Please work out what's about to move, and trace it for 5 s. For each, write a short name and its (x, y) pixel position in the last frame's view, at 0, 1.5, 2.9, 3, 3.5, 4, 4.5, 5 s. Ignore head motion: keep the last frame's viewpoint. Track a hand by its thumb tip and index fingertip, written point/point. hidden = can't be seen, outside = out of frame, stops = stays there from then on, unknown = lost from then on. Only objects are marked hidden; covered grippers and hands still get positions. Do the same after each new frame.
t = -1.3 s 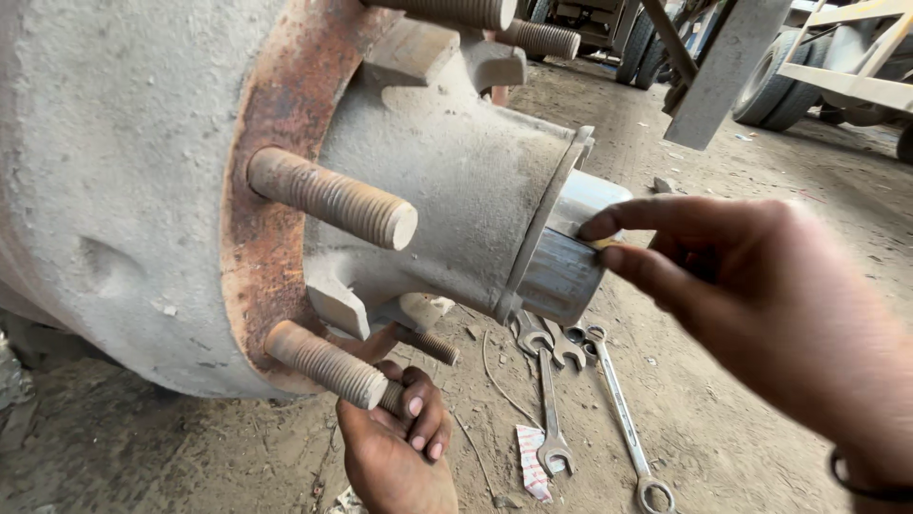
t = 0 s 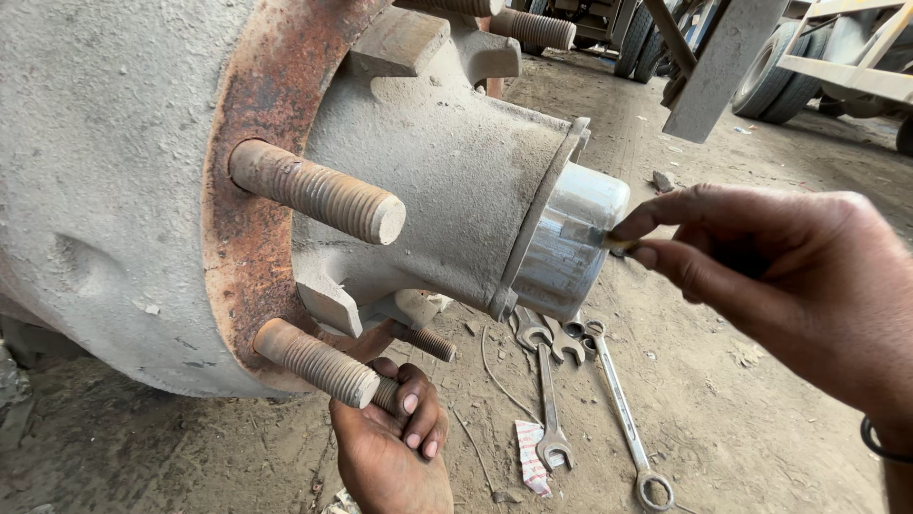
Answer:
thin yellow-and-steel scraper blade: (613, 243) (610, 239) (634, 237) (631, 244) (612, 227) (590, 226) (599, 228) (617, 267)
grey wheel hub with brake drum and studs: (285, 174) (299, 190) (288, 188) (287, 191) (293, 181) (297, 186) (299, 165) (292, 177)
left hand: (334, 370)/(395, 342) (360, 365)/(406, 368) (358, 365)/(394, 347) (359, 361)/(401, 361) (361, 377)/(391, 375) (367, 375)/(408, 373) (353, 393)/(388, 356) (344, 389)/(363, 341)
right hand: (651, 264)/(634, 227) (654, 263)/(649, 228) (700, 263)/(675, 246) (691, 272)/(672, 244) (646, 246)/(637, 224) (646, 258)/(642, 242) (651, 258)/(648, 224) (653, 293)/(645, 272)

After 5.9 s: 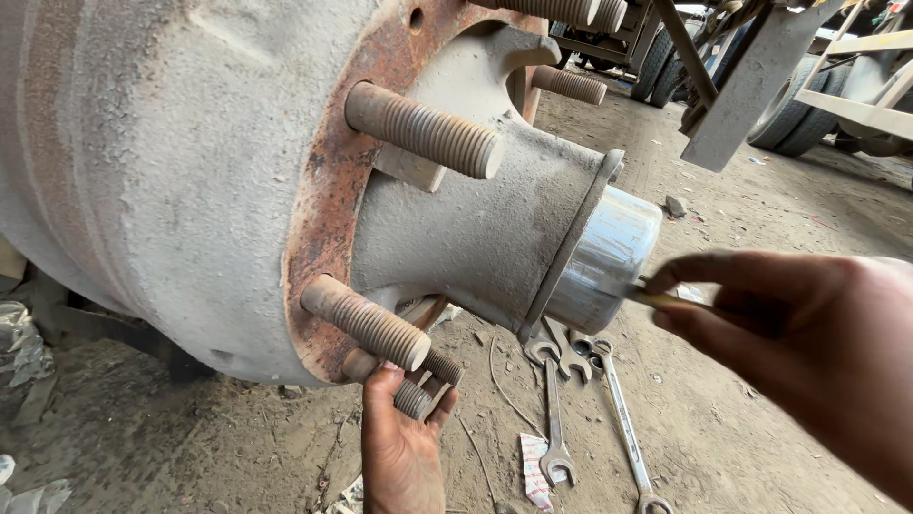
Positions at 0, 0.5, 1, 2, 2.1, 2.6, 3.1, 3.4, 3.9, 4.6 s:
thin yellow-and-steel scraper blade: (649, 297) (615, 287) (651, 296) (652, 276) (629, 267) (660, 280) (655, 273) (646, 293) (601, 299) (514, 280)
grey wheel hub with brake drum and studs: (331, 178) (325, 174) (323, 176) (333, 180) (333, 175) (326, 177) (326, 175) (327, 174) (326, 174) (224, 152)
left hand: (388, 369)/(409, 348) (387, 369)/(409, 350) (381, 370)/(403, 343) (385, 367)/(406, 343) (389, 368)/(410, 348) (382, 367)/(406, 348) (380, 370)/(399, 338) (380, 368)/(400, 338) (381, 365)/(407, 342) (326, 372)/(375, 336)
right hand: (659, 324)/(659, 294) (640, 309)/(634, 277) (650, 315)/(654, 288) (666, 297)/(645, 268) (656, 290)/(637, 270) (674, 298)/(659, 276) (684, 308)/(672, 277) (656, 310)/(637, 287) (607, 326)/(605, 301) (559, 318)/(534, 273)

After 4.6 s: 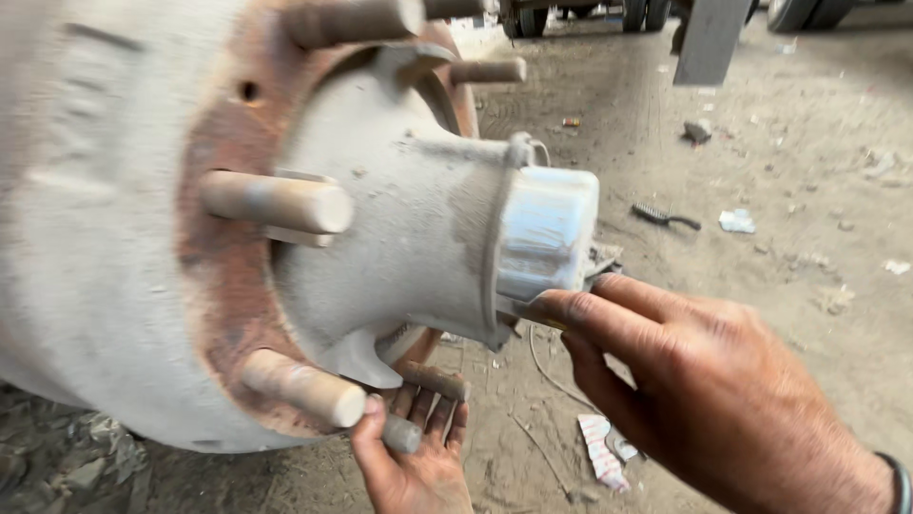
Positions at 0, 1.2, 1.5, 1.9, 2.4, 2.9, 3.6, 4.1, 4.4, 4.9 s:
thin yellow-and-steel scraper blade: (539, 316) (500, 336) (531, 336) (597, 221) (512, 297) (559, 216) (589, 220) (593, 260) (590, 294) (619, 239)
grey wheel hub with brake drum and studs: (271, 207) (280, 125) (346, 106) (351, 101) (309, 122) (260, 138) (290, 157) stops
left hand: (367, 405)/(412, 366) (360, 358)/(429, 393) (387, 427)/(371, 426) (387, 303)/(357, 312) (415, 301)/(363, 351) (414, 354)/(366, 381) (431, 375)/(386, 403) (427, 385)/(386, 397) (434, 386)/(392, 386) (432, 385)/(393, 389)
right hand: (586, 353)/(559, 308) (502, 365)/(501, 307) (542, 383)/(542, 322) (637, 276)/(626, 199) (536, 315)/(546, 311) (581, 247)/(586, 238) (615, 264)/(618, 254) (623, 279)/(621, 260) (607, 312)/(608, 299) (663, 262)/(655, 260)

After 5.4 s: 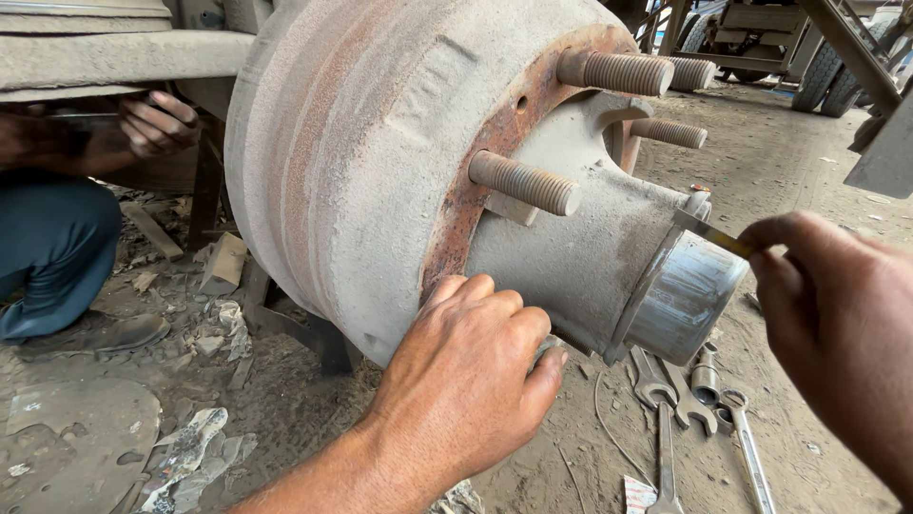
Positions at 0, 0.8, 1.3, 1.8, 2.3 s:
thin yellow-and-steel scraper blade: (725, 241) (705, 211) (693, 234) (702, 240) (688, 263)
right hand: (758, 257)/(755, 257) (733, 228)/(742, 211) (711, 250)/(717, 233) (724, 267)/(722, 245) (701, 285)/(705, 272)

